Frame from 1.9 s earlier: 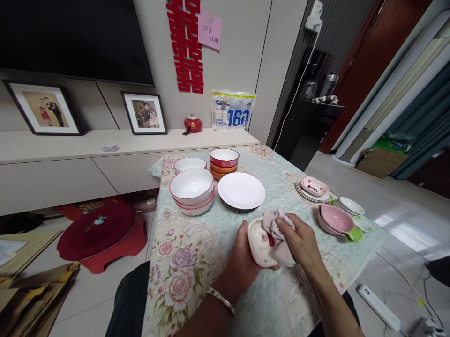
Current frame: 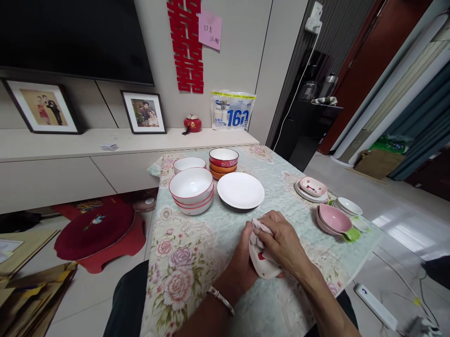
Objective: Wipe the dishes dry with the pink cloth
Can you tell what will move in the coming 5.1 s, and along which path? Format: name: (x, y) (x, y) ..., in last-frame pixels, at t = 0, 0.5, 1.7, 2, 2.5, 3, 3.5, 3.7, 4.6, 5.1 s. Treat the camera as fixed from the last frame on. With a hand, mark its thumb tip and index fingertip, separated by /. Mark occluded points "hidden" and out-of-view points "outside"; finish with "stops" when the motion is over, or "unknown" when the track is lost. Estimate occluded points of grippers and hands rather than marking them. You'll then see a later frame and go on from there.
small white square dish with red pattern: (264, 256) (266, 248) (252, 249) (254, 243) (254, 243) (255, 245) (255, 243) (251, 239) (253, 243) (254, 244)
pale pink cloth: (260, 232) (273, 238) (253, 236) (251, 235) (256, 236) (254, 240) (256, 233) (250, 234) (251, 238) (254, 239)
left hand: (252, 221)/(276, 223) (254, 223)/(275, 225) (245, 218)/(265, 222) (244, 218)/(262, 224) (245, 218)/(264, 221) (245, 219)/(266, 223) (246, 220)/(264, 222) (240, 219)/(260, 222) (244, 218)/(263, 222) (245, 219)/(264, 223)
right hand: (258, 226)/(259, 236) (269, 220)/(270, 231) (256, 240)/(249, 233) (260, 251)/(241, 244) (259, 240)/(255, 239) (256, 241)/(248, 239) (256, 233)/(255, 229) (250, 236)/(245, 230) (255, 240)/(247, 235) (259, 239)/(252, 240)

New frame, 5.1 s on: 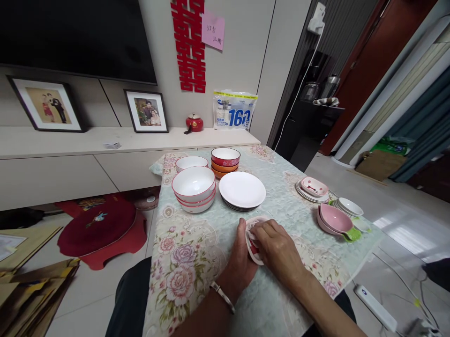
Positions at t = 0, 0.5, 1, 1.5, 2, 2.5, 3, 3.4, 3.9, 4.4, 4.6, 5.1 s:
small white square dish with red pattern: (255, 242) (257, 240) (258, 239) (253, 236) (257, 231) (274, 232) (268, 231) (263, 230) (269, 234) (263, 236) (261, 236) (261, 240)
pale pink cloth: (255, 237) (258, 228) (259, 245) (251, 237) (256, 242) (295, 239) (292, 220) (264, 219) (276, 217) (250, 232) (264, 226) (260, 225)
left hand: (246, 217)/(265, 221) (247, 219)/(267, 218) (244, 217)/(267, 219) (240, 217)/(263, 220) (243, 216)/(267, 217) (257, 222)/(264, 219) (264, 228)/(264, 228) (271, 233)/(270, 224) (275, 245)/(271, 234) (273, 235)/(274, 232) (276, 242)/(275, 233) (266, 232)/(272, 229)
right hand: (260, 237)/(253, 238) (262, 232)/(258, 231) (268, 246)/(258, 250) (254, 239)/(243, 232) (255, 251)/(247, 233) (281, 233)/(275, 222) (283, 223)/(281, 213) (265, 225)/(257, 217) (276, 213)/(270, 213) (259, 235)/(251, 236) (267, 225)/(259, 222) (266, 226)/(257, 224)

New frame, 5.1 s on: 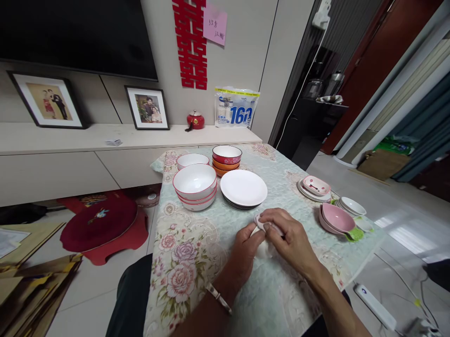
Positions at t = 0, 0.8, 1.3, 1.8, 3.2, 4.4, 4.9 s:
small white square dish with red pattern: (263, 239) (269, 236) (270, 236) (259, 235) (270, 234) (258, 230) (258, 231)
pale pink cloth: (262, 224) (276, 221) (276, 219) (260, 224) (279, 221) (268, 227) (268, 230)
left hand: (268, 230)/(274, 228) (279, 243)/(277, 235) (277, 245)/(278, 241) (273, 235)/(277, 230) (266, 227)/(265, 231) (252, 221)/(257, 221) (253, 222)/(260, 223)
right hand: (269, 224)/(259, 222) (278, 218)/(271, 217) (278, 215)/(270, 214) (267, 224)/(259, 221) (278, 209)/(270, 211) (269, 231)/(266, 229) (270, 233)/(267, 233)

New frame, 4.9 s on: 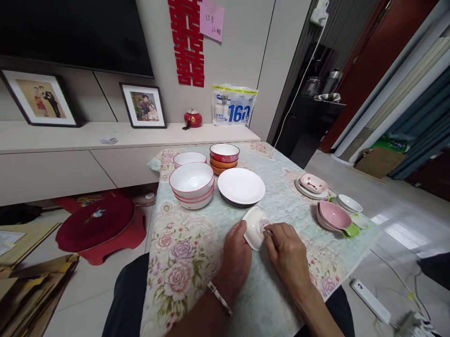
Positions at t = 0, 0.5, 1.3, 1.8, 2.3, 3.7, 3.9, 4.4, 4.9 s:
small white square dish with red pattern: (255, 228) (256, 229) (259, 230) (267, 236) (270, 232) (268, 234) (268, 232) (257, 231) (263, 229)
pale pink cloth: (265, 227) (264, 228) (259, 225) (275, 222) (289, 231) (281, 225) (288, 232) (266, 226) (279, 237)
right hand: (267, 230)/(264, 231) (267, 232)/(264, 232) (263, 223)/(257, 223) (276, 219)/(270, 219) (280, 213)/(274, 211) (275, 223)/(267, 218) (279, 218)/(272, 214) (270, 227)/(258, 224) (276, 216)/(268, 214)

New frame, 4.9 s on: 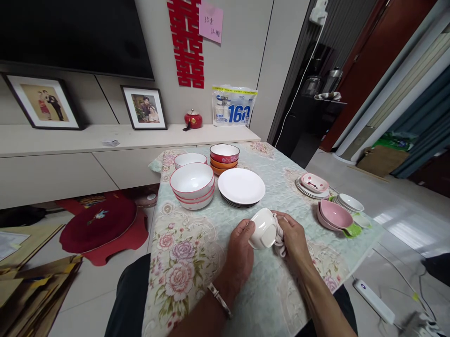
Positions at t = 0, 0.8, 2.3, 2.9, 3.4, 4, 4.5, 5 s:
small white square dish with red pattern: (263, 229) (257, 230) (273, 239) (272, 236) (271, 234) (270, 232) (261, 229) (275, 236)
pale pink cloth: (279, 237) (263, 240) (286, 231) (294, 235) (265, 229) (288, 239) (265, 225) (292, 235)
left hand: (257, 223)/(258, 226) (254, 223)/(256, 225) (268, 230)/(270, 240) (264, 230)/(263, 240) (269, 232)/(271, 236) (263, 226)/(265, 235) (267, 230)/(264, 238) (268, 231)/(268, 240)
right hand: (276, 216)/(268, 214) (265, 236)/(260, 233) (281, 225)/(270, 217) (282, 220)/(276, 215) (272, 234)/(256, 225) (282, 219)/(275, 215) (268, 226)/(256, 218) (282, 211)/(275, 210)

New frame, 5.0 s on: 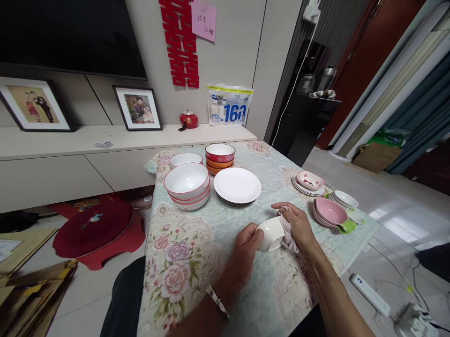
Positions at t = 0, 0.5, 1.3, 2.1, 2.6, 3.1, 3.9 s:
small white square dish with red pattern: (271, 234) (270, 235) (269, 237) (270, 233) (266, 236) (267, 232) (261, 230)
pale pink cloth: (288, 233) (261, 218) (279, 215) (285, 238) (277, 214) (284, 235) (280, 237)
left hand: (264, 229)/(264, 239) (263, 231)/(264, 241) (264, 231)/(266, 240) (263, 229)/(262, 237) (264, 231)/(264, 242) (259, 226)/(261, 230) (244, 214)/(260, 217)
right hand: (278, 209)/(271, 208) (264, 218)/(255, 213) (272, 211)/(266, 209) (277, 208)/(270, 211) (268, 209)/(263, 206) (279, 206)/(273, 210) (265, 231)/(267, 236)

